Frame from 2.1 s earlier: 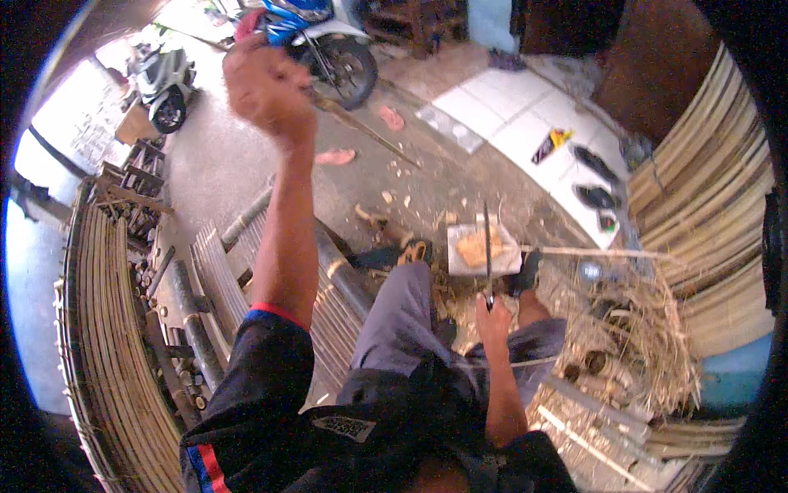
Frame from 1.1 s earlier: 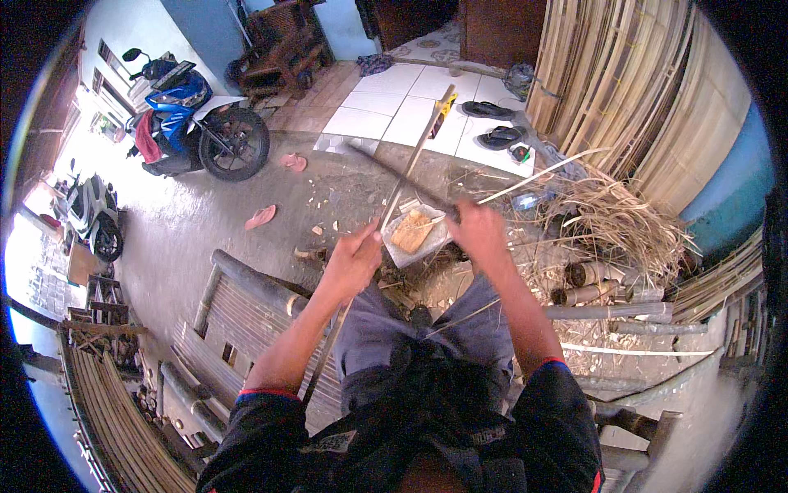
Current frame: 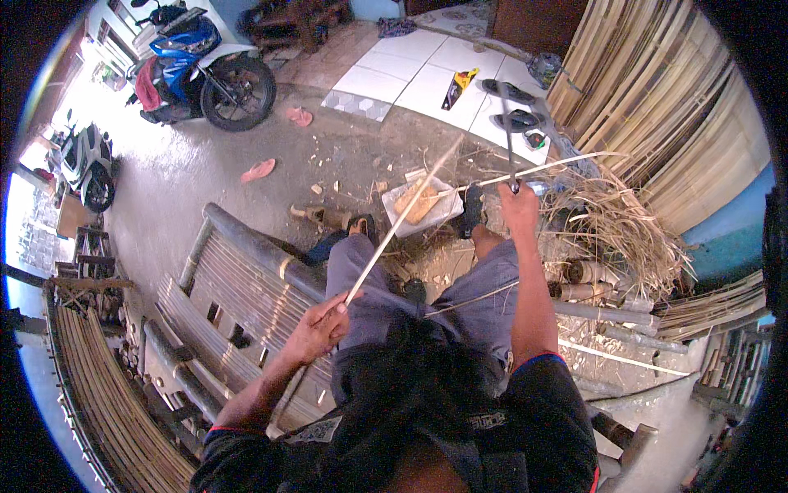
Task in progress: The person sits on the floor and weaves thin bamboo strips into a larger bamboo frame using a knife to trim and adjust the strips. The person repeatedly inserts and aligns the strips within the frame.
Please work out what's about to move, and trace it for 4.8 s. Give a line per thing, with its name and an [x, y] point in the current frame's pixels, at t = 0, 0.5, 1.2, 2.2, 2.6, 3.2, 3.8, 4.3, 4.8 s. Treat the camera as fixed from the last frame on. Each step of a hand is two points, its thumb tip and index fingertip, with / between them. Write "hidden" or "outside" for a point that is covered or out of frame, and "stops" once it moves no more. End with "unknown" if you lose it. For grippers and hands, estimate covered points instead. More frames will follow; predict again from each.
long knife with black handle: [510, 142] [477, 197] [430, 196] [405, 199] [378, 196] [413, 213] [400, 204] [404, 206] [411, 206]
thin bamboo strip: [357, 286] [298, 254] [313, 138] [343, 161] [343, 163] [342, 162] [333, 177] [344, 166] [347, 164]
left hand: [345, 308]/[360, 296] [288, 259]/[282, 247] [322, 136]/[335, 150] [348, 156]/[359, 169] [349, 155]/[360, 168] [351, 155]/[360, 168] [344, 169]/[352, 181] [354, 160]/[361, 171] [356, 158]/[363, 170]
right hand: [496, 185]/[502, 187] [456, 202]/[454, 208] [425, 227]/[434, 230] [405, 210]/[413, 211] [404, 214]/[413, 215] [423, 230]/[431, 228] [409, 218]/[419, 218] [410, 220]/[418, 219] [414, 222]/[422, 222]

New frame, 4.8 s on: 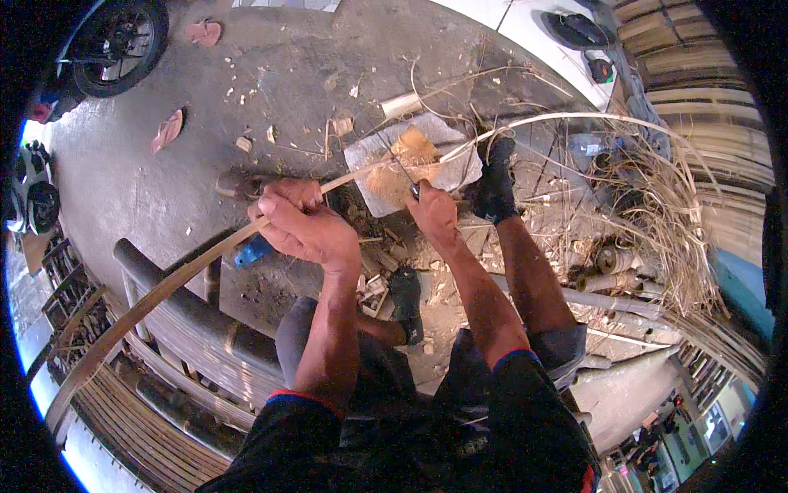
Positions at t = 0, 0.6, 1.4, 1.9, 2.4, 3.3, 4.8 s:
long knife with black handle: [396, 163] [405, 156] [251, 350] [251, 370] stops
thin bamboo strip: [240, 235] [143, 306] [225, 461] [253, 425] [248, 405] [264, 412] [264, 401]
left hand: [258, 200]/[284, 210] [159, 261]/[195, 268] [196, 444]/[189, 439] [229, 421]/[224, 407] [254, 397]/[263, 388] [309, 433]/[312, 428] [305, 416]/[309, 408]
right hand: [403, 198]/[416, 195] [413, 203]/[430, 206] [285, 391]/[269, 366] [309, 423]/[293, 410] [324, 437]/[317, 422] stops

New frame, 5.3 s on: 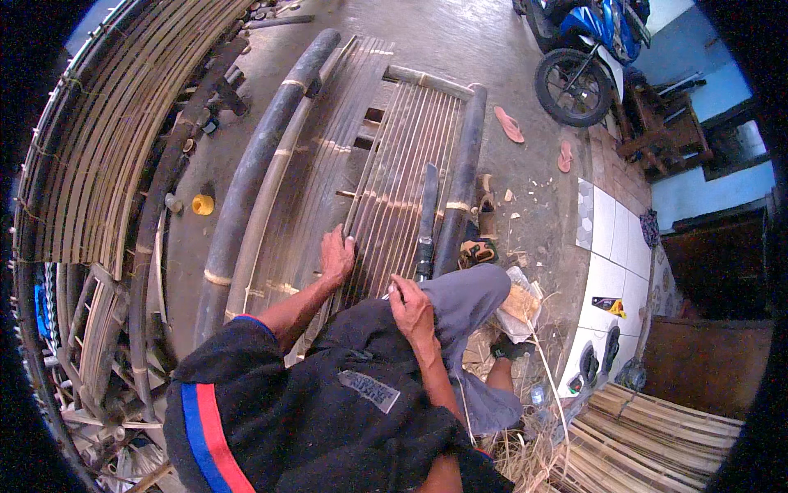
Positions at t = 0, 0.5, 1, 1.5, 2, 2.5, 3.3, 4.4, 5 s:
long knife with black handle: [428, 219] [428, 219] [428, 219] [428, 219] [428, 219] [428, 219] [432, 218] [446, 224] [468, 241]
thin bamboo strip: [356, 203] [356, 203] [353, 218] [336, 277] [331, 293] [327, 283] [349, 223] [367, 194] [367, 194]
bamboo strip with dark outer skin: hidden hidden hidden hidden hidden hidden hidden [316, 205] [328, 188]
left hand: [349, 236]/[344, 228] [346, 236]/[343, 239] [350, 236]/[343, 239] [340, 336]/[319, 334] [326, 358]/[320, 366] [330, 352]/[310, 354] [365, 247]/[346, 240] [329, 222]/[323, 210] [325, 200]/[313, 194]
right hand: [395, 288]/[397, 276] [389, 274]/[389, 265] [408, 293]/[404, 289] [356, 295]/[347, 282] [338, 308]/[331, 300] [343, 301]/[329, 290] [421, 266]/[428, 242] [438, 262]/[449, 235] [454, 259]/[452, 257]

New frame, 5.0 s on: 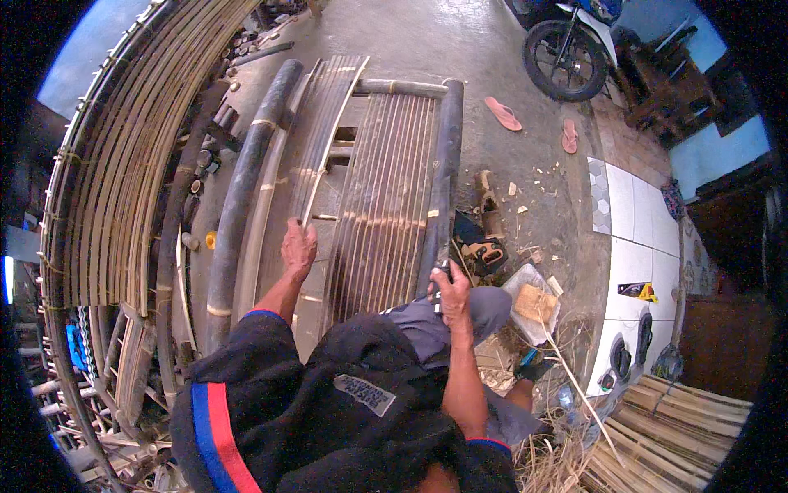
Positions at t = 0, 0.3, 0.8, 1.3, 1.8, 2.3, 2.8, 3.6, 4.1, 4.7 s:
long knife with black handle: [446, 249] [469, 263] [477, 311] [502, 346] [498, 384] [523, 361] [526, 336] [561, 318] [573, 272] [550, 272]
bamboo strip with dark outer skin: [307, 216] [312, 178] [355, 136] [404, 27] [650, 180] [627, 209] [670, 240] [647, 300] [637, 293] [624, 248]
left hand: [304, 228]/[294, 224] [314, 192]/[309, 189] [366, 131]/[367, 133] outside [667, 201]/[664, 156] [634, 213]/[621, 231] [683, 233]/[660, 246] [656, 300]/[633, 309] [656, 287]/[626, 292] [673, 200]/[637, 222]
right hand: [432, 271]/[432, 268] [457, 293]/[455, 289] [467, 334]/[464, 330] [483, 367]/[481, 362] [477, 393]/[473, 391] [479, 384]/[489, 383] [484, 363]/[492, 365] [522, 352]/[521, 351] [542, 315]/[544, 316] [528, 297]/[522, 305]

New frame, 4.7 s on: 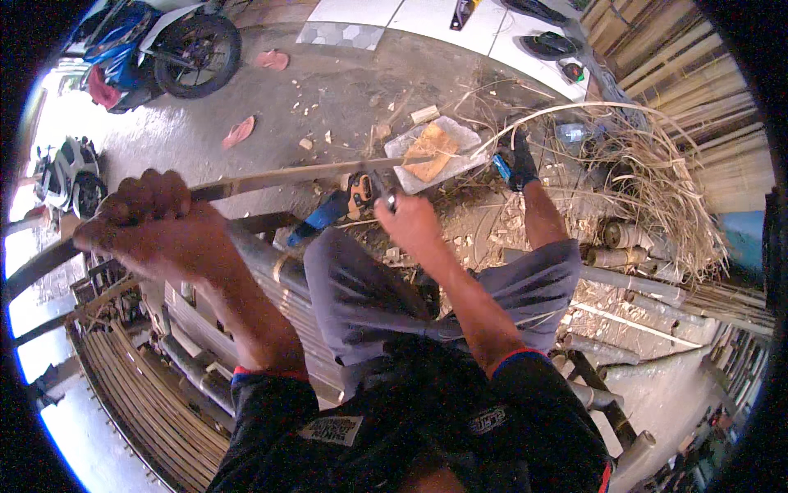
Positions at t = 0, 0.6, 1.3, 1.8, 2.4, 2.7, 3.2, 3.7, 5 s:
long knife with black handle: [359, 160] [337, 147] [432, 158] [438, 180] [442, 155] [391, 162] [340, 172] [343, 170] [438, 159]
bamboo strip with dark outer skin: [191, 195] [211, 147] [225, 118] [209, 119] [124, 138] [125, 197] [161, 248] [190, 217] [232, 151]
left hand: [72, 239]/[134, 223] [76, 166]/[128, 163] [120, 94]/[141, 121] [83, 115]/[129, 123] [79, 170]/[139, 112] [108, 199]/[155, 176] [122, 218]/[184, 218] [99, 217]/[166, 219] [91, 149]/[131, 172]
right hand: [374, 207]/[391, 207] [386, 190]/[400, 189] [430, 187]/[442, 187] [443, 207]/[453, 208] [441, 198]/[452, 202] [405, 222]/[422, 223] [373, 224]/[389, 209] [384, 215]/[396, 205] [441, 199]/[452, 208]

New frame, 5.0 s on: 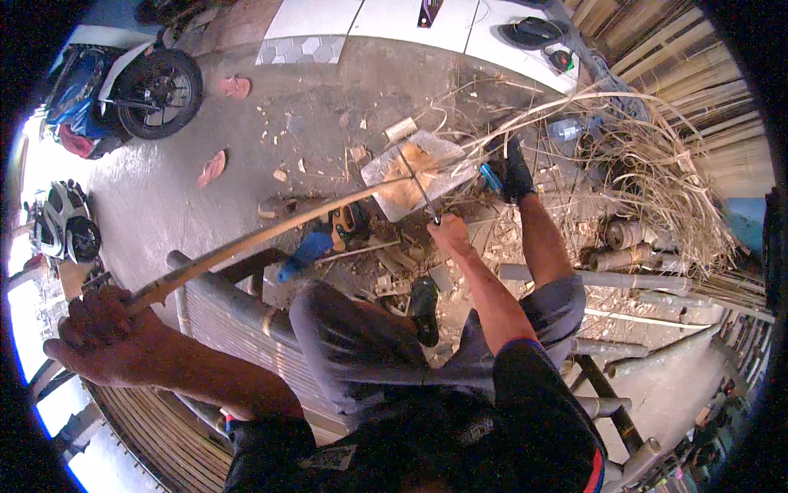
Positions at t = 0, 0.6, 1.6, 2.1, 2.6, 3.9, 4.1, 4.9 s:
long knife with black handle: [416, 181] [429, 226] [530, 252] [457, 259] [368, 274] [333, 211] [342, 196] [419, 193]
bamboo strip with dark outer skin: [172, 281] [149, 331] [439, 305] hidden [96, 439] [144, 353] [137, 302] [116, 259]
left hand: [53, 335]/[93, 342] [83, 372]/[91, 356] [391, 311]/[355, 269] unknown
right hand: [424, 225]/[438, 232] [418, 238]/[433, 253] [524, 298]/[475, 288] [463, 319]/[480, 304] [395, 335]/[412, 319] [369, 249]/[386, 244] [371, 235]/[387, 235] [431, 235]/[434, 236]

